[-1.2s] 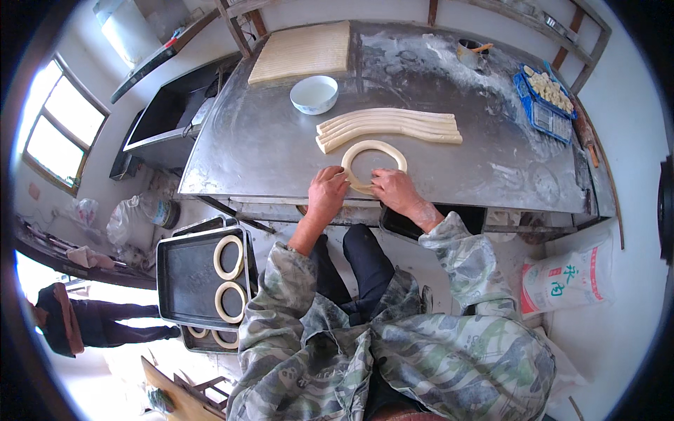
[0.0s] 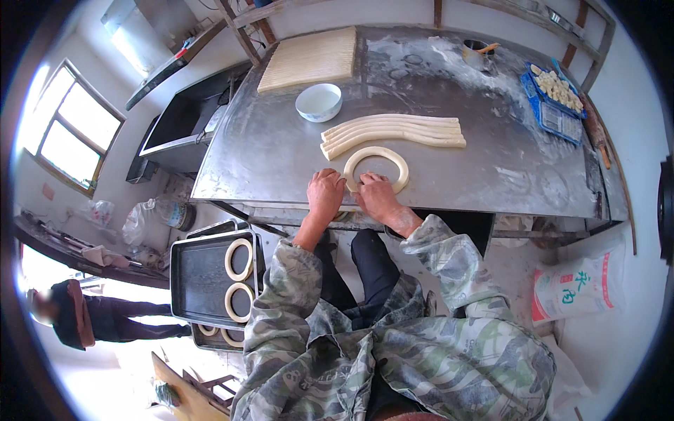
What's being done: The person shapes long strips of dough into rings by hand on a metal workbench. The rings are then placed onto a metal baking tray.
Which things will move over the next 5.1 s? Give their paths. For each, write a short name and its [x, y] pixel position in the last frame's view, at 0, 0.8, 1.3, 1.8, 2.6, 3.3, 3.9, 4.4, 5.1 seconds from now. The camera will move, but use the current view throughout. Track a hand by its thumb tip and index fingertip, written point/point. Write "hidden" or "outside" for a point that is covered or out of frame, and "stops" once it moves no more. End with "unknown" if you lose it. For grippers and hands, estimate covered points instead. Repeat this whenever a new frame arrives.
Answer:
dough ring: [376, 171] [370, 192] [247, 261] [207, 271] [211, 267] stops
long dough strip: [392, 135] [392, 135] [392, 135] [392, 135] [392, 135] [392, 135] [392, 135] [386, 145] [387, 166]
left hand: [342, 182]/[339, 178] [350, 184]/[355, 180] [237, 264]/[238, 255] [216, 275]/[209, 275] [231, 258]/[225, 254] [224, 265]/[220, 266] [309, 190]/[302, 174] [351, 158]/[352, 151] [337, 179]/[335, 173]
right hand: [355, 194]/[361, 191] [389, 166]/[383, 163] [255, 233]/[255, 227] [229, 249]/[229, 247] [274, 247]/[274, 246] [280, 249]/[280, 247] [350, 179]/[348, 171] [415, 156]/[413, 147] [399, 168]/[396, 155]

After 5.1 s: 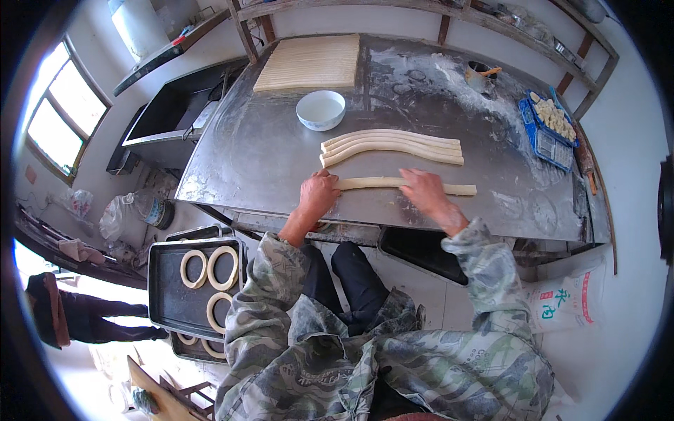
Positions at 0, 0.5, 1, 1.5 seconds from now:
long dough strip: [390, 182] [399, 182] [405, 177] [405, 171]
left hand: [337, 191]/[335, 184] [332, 191]/[327, 188] [346, 188]/[341, 181] [359, 189]/[354, 181]
right hand: [403, 186]/[401, 172] [358, 183]/[356, 178] [456, 192]/[460, 183] [441, 185]/[444, 186]

